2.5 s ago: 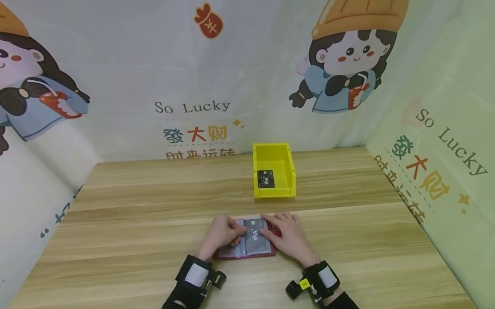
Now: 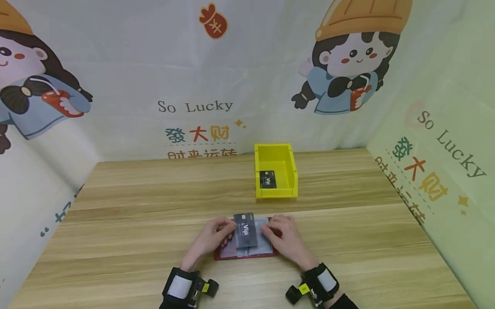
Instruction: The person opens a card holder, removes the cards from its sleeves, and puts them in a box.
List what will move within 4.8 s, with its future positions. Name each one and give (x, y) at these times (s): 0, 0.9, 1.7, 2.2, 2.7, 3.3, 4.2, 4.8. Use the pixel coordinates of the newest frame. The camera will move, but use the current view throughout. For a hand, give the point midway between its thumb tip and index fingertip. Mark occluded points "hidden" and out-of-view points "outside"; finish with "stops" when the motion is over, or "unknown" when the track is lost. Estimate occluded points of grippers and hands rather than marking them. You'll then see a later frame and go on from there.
black VIP card: (245, 230) (253, 228) (269, 204) (274, 182) (270, 169) (267, 173) (267, 179) (266, 180)
left hand: (231, 222) (238, 224) (243, 227) stops
right hand: (255, 225) (254, 225) (268, 205) (272, 183) (269, 172) (264, 172) (265, 178) (264, 176)

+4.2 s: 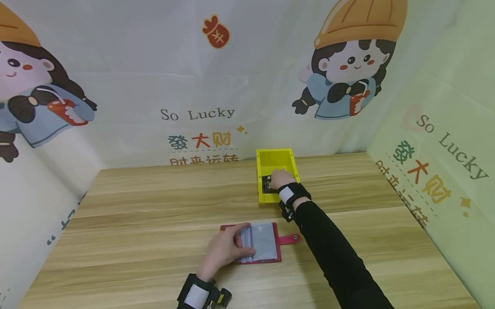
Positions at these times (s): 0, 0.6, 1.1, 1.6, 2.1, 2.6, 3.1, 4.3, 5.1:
right hand: (267, 182) (266, 181) (267, 182) (265, 179) (261, 199) (254, 220) (253, 225) (257, 223) (256, 230)

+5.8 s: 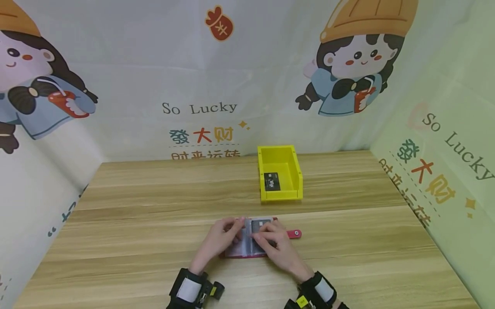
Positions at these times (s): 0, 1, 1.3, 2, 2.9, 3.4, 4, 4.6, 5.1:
plain black chip card: (261, 231) (261, 231) (261, 231) (261, 231) (261, 231) (265, 235) (264, 235) (253, 235) (247, 235)
left hand: (239, 219) (225, 217) (225, 221) (236, 227) (247, 227) (246, 228) (245, 228) (235, 227) (231, 226)
right hand: (247, 230) (242, 237) (246, 231) (259, 230) stops

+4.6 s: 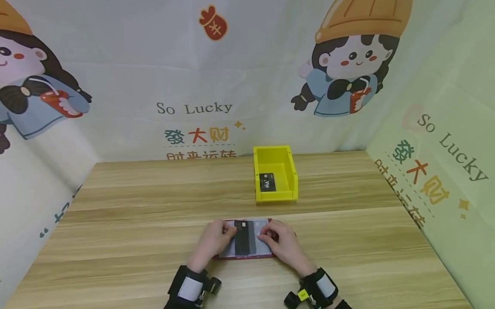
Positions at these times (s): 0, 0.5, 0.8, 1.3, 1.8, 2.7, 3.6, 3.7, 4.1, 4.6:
plain black chip card: (244, 237) (240, 236) (239, 235) (236, 229) (233, 223) (249, 230) (264, 208) (266, 204) (271, 186) (274, 172)
left hand: (230, 228) (226, 226) (225, 225) (222, 222) (220, 219) (234, 222) (237, 227) stops
right hand: (254, 231) (254, 231) (253, 230) (253, 227) (254, 225) (251, 230) (264, 211) (265, 207) (270, 192) (272, 177)

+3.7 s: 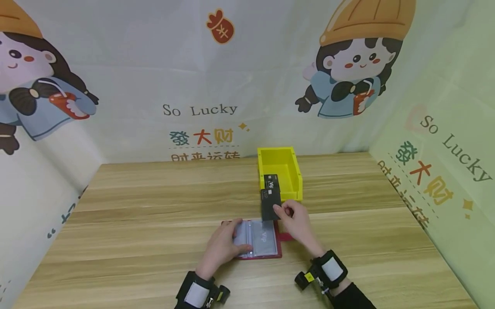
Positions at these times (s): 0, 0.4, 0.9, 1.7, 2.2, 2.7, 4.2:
plain black chip card: (271, 204) (275, 187) (279, 173) (271, 176) (271, 180) stops
right hand: (270, 208) (275, 192) (276, 178) (268, 179) (266, 181) (267, 180) (268, 189)

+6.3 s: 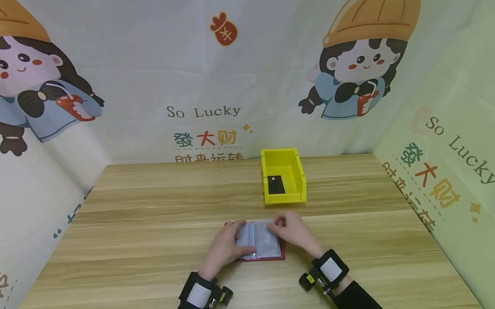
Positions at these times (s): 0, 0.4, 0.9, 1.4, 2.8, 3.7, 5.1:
left hand: (245, 230) (244, 229) (243, 225) (240, 226) (230, 224) (250, 224) (252, 228)

